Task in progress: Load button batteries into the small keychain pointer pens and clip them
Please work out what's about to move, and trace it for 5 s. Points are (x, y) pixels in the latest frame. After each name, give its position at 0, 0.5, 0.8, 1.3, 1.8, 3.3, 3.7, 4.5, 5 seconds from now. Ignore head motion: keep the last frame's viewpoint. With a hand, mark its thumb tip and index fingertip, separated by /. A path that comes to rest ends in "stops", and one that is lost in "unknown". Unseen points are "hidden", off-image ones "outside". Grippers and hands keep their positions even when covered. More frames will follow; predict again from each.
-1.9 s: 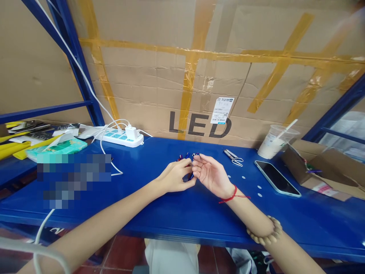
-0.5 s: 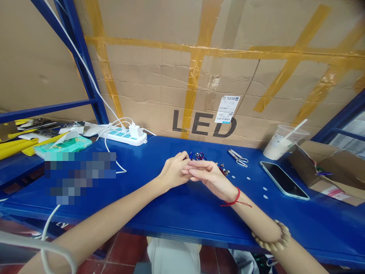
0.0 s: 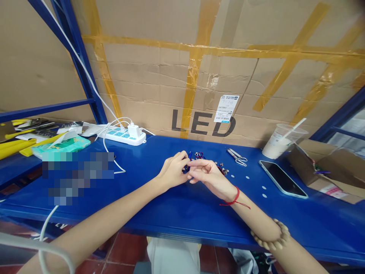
blue keychain pointer pen: (186, 169) (186, 169) (185, 169) (184, 168) (184, 169) hidden (185, 167) (181, 159) (181, 160)
left hand: (191, 170)/(187, 169) (191, 171)/(188, 169) (194, 170)/(188, 169) (190, 167)/(187, 168) (192, 167)/(189, 167) (193, 170)/(188, 167) (192, 167)/(188, 167) (186, 157)/(181, 163) (188, 159)/(182, 164)
right hand: (191, 173)/(187, 165) (190, 175)/(187, 165) (189, 170)/(184, 161) (191, 167)/(184, 162) (191, 167)/(184, 156) (187, 170)/(182, 158) (189, 167)/(185, 157) (198, 155)/(194, 148) (194, 159)/(190, 151)

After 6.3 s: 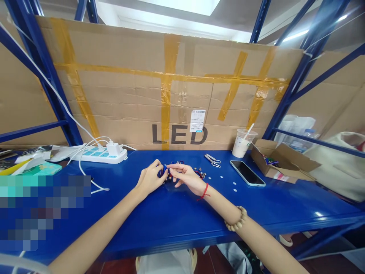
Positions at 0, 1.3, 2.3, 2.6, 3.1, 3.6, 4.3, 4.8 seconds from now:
left hand: (167, 169)/(163, 175) (168, 168)/(166, 170) (169, 170)/(170, 170) (170, 171)/(170, 172) (168, 169)/(170, 167) (169, 176)/(172, 176) (170, 171)/(169, 171) (169, 170)/(168, 172)
right hand: (169, 170)/(165, 167) (178, 176)/(177, 177) (173, 168)/(170, 167) (172, 171)/(170, 170) (173, 171)/(171, 170) (176, 167)/(175, 170) (173, 184)/(172, 185) (172, 184)/(173, 184)

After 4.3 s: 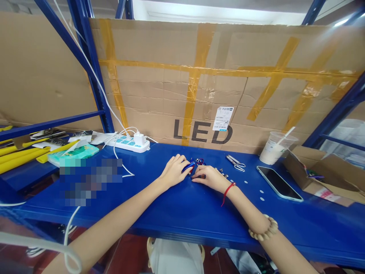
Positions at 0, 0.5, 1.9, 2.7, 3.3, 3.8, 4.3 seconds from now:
right hand: (193, 180)/(192, 180) (192, 179)/(193, 179) (196, 166)/(192, 165) (200, 178)/(201, 175) (196, 175)/(197, 176) (199, 163)/(198, 162) (197, 164)/(196, 164)

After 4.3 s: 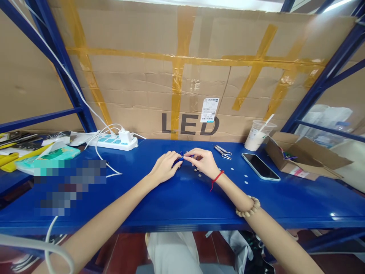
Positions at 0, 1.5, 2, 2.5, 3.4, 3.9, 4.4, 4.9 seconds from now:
blue keychain pointer pen: (179, 160) (181, 158) (180, 162) (178, 159) (171, 156) (172, 155) (177, 156) (177, 157)
left hand: (182, 161)/(181, 162) (183, 160)/(184, 157) (182, 162)/(182, 161) (179, 159)/(180, 158) (173, 154)/(174, 155) (173, 154)/(176, 153) (179, 157)/(182, 155) (180, 157)/(182, 156)
right hand: (185, 157)/(185, 158) (187, 157)/(189, 158) (190, 172)/(189, 168) (180, 185)/(177, 177) (168, 180)/(169, 180) (175, 174)/(174, 174) (186, 156)/(184, 155) (186, 157)/(182, 156)

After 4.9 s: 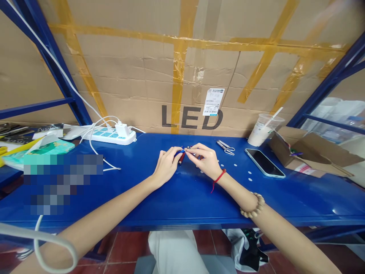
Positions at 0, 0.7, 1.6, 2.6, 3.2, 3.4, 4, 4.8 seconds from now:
right hand: (188, 153)/(184, 152) (187, 155)/(184, 156) (192, 166)/(195, 163) (191, 166)/(193, 166) (191, 151)/(189, 151) (188, 154)/(185, 153) (184, 156)/(183, 156) (192, 157)/(195, 157)

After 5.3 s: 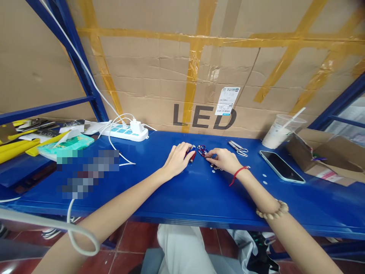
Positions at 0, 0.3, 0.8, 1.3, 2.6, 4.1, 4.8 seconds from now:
blue keychain pointer pen: (190, 150) (194, 154) (195, 156) (193, 157) (190, 151) (193, 156) (192, 155)
left hand: (194, 151)/(193, 150) (198, 156)/(197, 155) (199, 157)/(198, 156) (199, 158)/(195, 159) (194, 152)/(193, 152) (196, 157)/(194, 157) (195, 155)/(195, 155)
right hand: (208, 158)/(206, 158) (205, 160)/(202, 158) (202, 161)/(201, 161) (202, 150)/(199, 150) (205, 160)/(207, 159) (198, 157)/(201, 161) (199, 158)/(202, 161)

